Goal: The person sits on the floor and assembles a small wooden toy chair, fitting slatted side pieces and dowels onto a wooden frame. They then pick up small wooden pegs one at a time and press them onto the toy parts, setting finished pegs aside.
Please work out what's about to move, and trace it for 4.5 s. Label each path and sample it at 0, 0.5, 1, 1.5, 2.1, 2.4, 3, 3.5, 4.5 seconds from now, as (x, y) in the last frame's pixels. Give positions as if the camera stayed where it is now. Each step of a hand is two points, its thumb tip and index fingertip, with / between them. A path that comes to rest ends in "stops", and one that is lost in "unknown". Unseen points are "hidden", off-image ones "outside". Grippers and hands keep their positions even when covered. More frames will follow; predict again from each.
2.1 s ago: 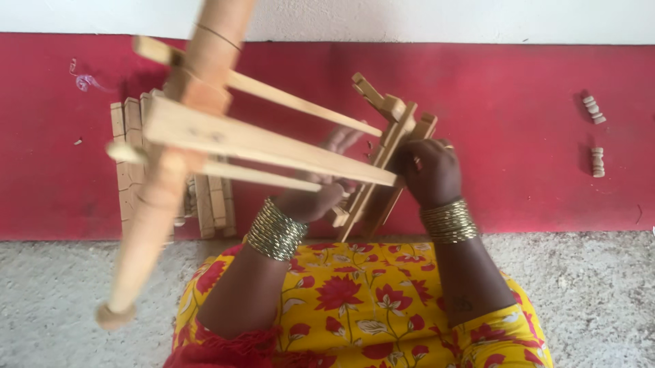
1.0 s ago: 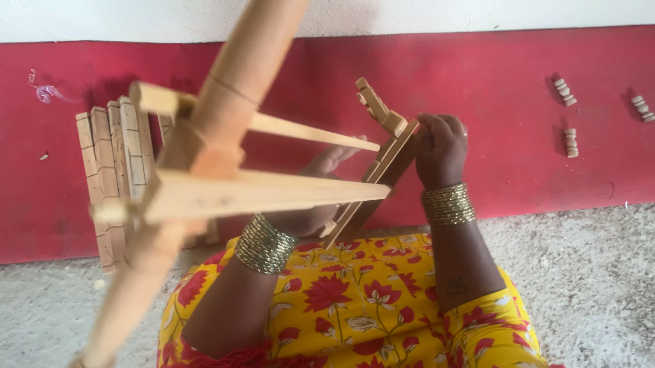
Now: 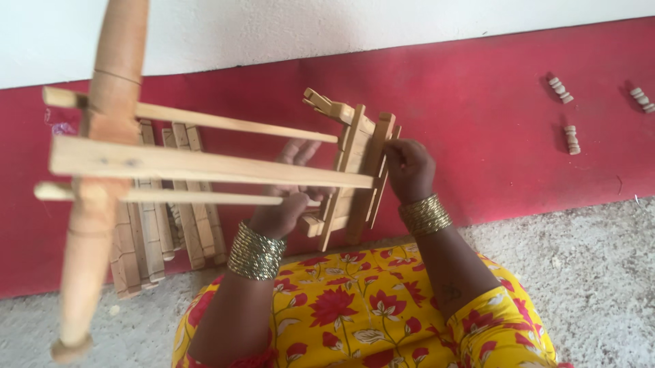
wooden toy cart frame with slatted sides and long poles: (292, 175) (283, 163) (281, 168) (283, 171) (286, 170) (278, 147) (296, 151) (311, 144) (279, 133)
left hand: (306, 194)/(305, 137) (288, 185)/(279, 126) (276, 186)/(260, 126) (276, 186)/(263, 128) (282, 189)/(269, 128) (273, 171)/(252, 119) (301, 178)/(297, 120) (315, 179)/(323, 133) (297, 154)/(253, 120)
right hand: (388, 146)/(388, 145) (367, 161)/(365, 162) (364, 160)/(363, 162) (367, 152)/(370, 151) (377, 149)/(380, 148) (367, 185)/(368, 179) (394, 131)/(395, 133) (395, 167)/(393, 163) (355, 178)/(358, 178)

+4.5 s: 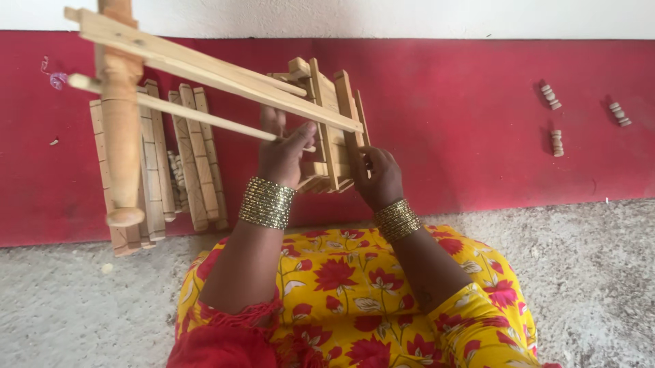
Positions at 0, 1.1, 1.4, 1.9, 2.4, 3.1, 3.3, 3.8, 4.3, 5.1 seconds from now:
wooden toy cart frame with slatted sides and long poles: (292, 104) (298, 131) (300, 127) (287, 125) (304, 121) (299, 125) (306, 132) (307, 131) (319, 112) (315, 110)
left hand: (311, 123)/(267, 88) (326, 150)/(314, 100) (325, 148)/(316, 98) (290, 129)/(318, 113) (305, 132)/(320, 98) (328, 155)/(322, 99) (336, 161)/(330, 105) (333, 148)/(325, 102) (347, 140)/(344, 135) (348, 137)/(326, 98)
right hand: (359, 157)/(361, 158) (365, 151)/(366, 150) (374, 149)/(375, 149) (312, 121)/(305, 113) (371, 118)/(371, 118) (373, 127)/(373, 132) (385, 130)/(388, 128) (390, 143)/(387, 147) (391, 145)/(387, 143) (372, 147)/(375, 121)

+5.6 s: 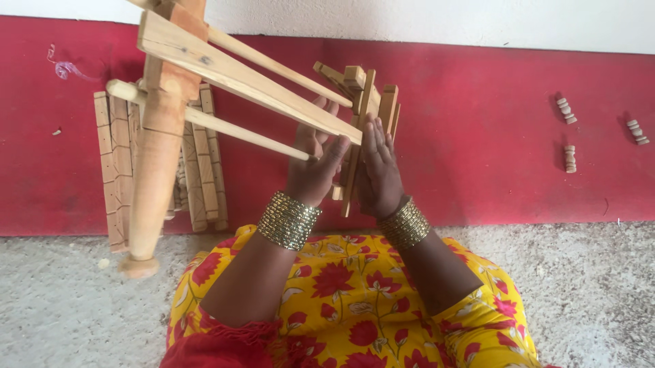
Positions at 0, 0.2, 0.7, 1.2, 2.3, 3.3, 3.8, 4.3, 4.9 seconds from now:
wooden toy cart frame with slatted sides and long poles: (302, 110) (306, 112) (309, 119) (308, 117) (300, 135) (298, 137) (296, 138) (295, 142) (301, 146)
left hand: (344, 137)/(320, 98) (339, 131)/(312, 92) (334, 135)/(312, 100) (323, 128)/(295, 94) (297, 131)/(268, 95) (238, 111)/(228, 118) (233, 115)/(217, 113) (236, 125)/(220, 109) (247, 124)/(232, 109)
right hand: (365, 160)/(370, 127) (374, 156)/(385, 126) (382, 153)/(381, 142) (382, 164)/(380, 160) (416, 147)/(401, 146) (405, 151)/(400, 152) (409, 153)/(418, 146) (413, 159)/(414, 154) (411, 163)/(409, 155)

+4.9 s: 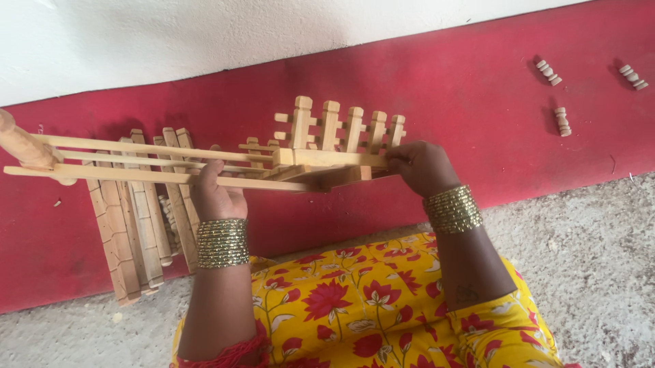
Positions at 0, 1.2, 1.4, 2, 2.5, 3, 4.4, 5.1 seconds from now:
wooden toy cart frame with slatted sides and long poles: (276, 169) (270, 174) (264, 172) (263, 173) (258, 173) (269, 168) (298, 172) (308, 177)
left hand: (219, 161)/(203, 148) (219, 170)/(195, 153) (233, 174)/(195, 151) (249, 167)/(260, 162) (231, 159)/(253, 155) (257, 161)/(268, 155) (284, 165)/(294, 152) (299, 164)/(305, 149)
right hand: (391, 162)/(388, 154) (344, 196)/(347, 186) (339, 177)/(336, 178) (333, 197)/(330, 194) (356, 174)/(352, 170) (352, 184)/(353, 182) (336, 191)/(332, 187) (348, 176)/(351, 172)

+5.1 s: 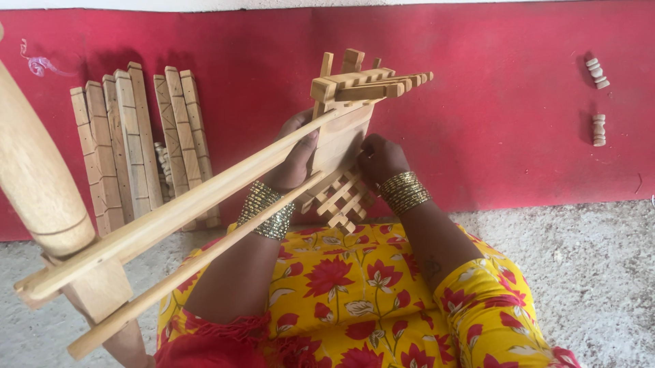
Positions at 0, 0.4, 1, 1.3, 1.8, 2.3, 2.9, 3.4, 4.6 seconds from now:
left hand: (314, 131)/(321, 114) (315, 130)/(322, 111) (315, 132)/(322, 113) (320, 131)/(325, 111) (319, 128)/(325, 112) (327, 137)/(333, 121) (330, 142)/(333, 120) (328, 157)/(331, 117) (305, 139)/(317, 113)
right hand: (360, 151)/(364, 146) (331, 175)/(339, 176) (323, 186)/(335, 190) (359, 146)/(365, 147) (348, 155)/(351, 156) (330, 161)/(337, 161) (330, 165)/(328, 156) (343, 157)/(339, 151) (322, 186)/(311, 173)

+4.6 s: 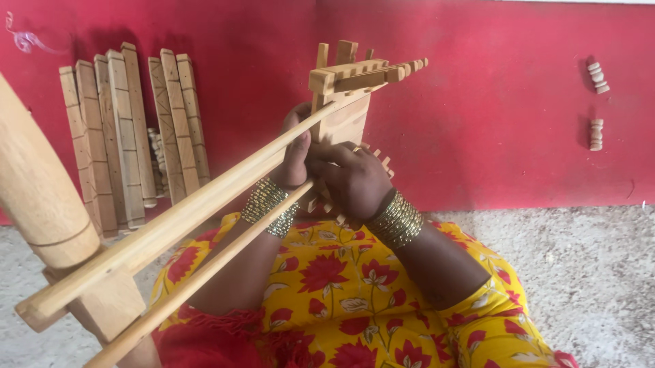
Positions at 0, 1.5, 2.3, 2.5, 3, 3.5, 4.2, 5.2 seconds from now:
wooden toy cart frame with slatted sides and long poles: (322, 133) (311, 124) (326, 135) (314, 128) (302, 130) (302, 105) (244, 102) (136, 124)
left hand: (305, 131)/(317, 105) (289, 131)/(310, 111) (327, 127)/(331, 110) (328, 127)/(329, 113) (345, 124)/(344, 118) (344, 121)/(343, 117) (243, 107)/(259, 104) (154, 140)/(164, 127)
right hand: (320, 179)/(309, 166) (317, 153)/(316, 147) (339, 111)/(337, 99) (327, 130)/(318, 120) (318, 125)/(315, 126) (411, 175)/(408, 163) (378, 163)/(375, 161) (309, 172)/(302, 162)

